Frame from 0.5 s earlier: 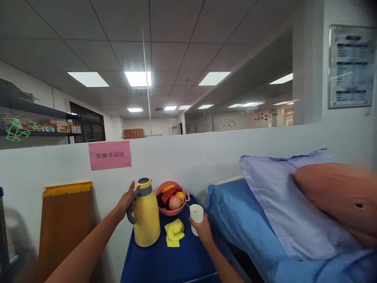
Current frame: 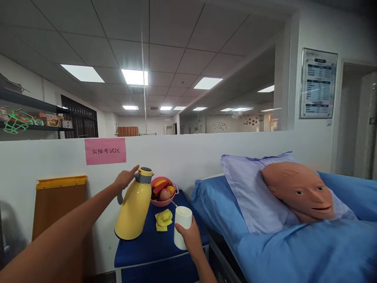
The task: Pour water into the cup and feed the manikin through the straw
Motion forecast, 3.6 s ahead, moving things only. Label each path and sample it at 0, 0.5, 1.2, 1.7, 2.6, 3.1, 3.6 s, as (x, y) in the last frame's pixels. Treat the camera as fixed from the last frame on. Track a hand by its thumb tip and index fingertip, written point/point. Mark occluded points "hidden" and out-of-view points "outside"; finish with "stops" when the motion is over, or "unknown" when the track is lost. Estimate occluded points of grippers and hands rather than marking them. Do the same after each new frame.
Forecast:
yellow thermos jug: (135, 206) (94, 225) (99, 233) (106, 235) (117, 239) (124, 240) (123, 241)
white cup: (183, 227) (169, 256) outside outside outside outside outside
left hand: (139, 165)/(133, 178) (158, 158)/(135, 169) (185, 190)/(156, 185) unknown
right hand: (177, 223)/(182, 215) (156, 253)/(166, 228) outside/(164, 251) outside/(164, 251) outside/(164, 260) outside/(169, 268) outside/(174, 263)

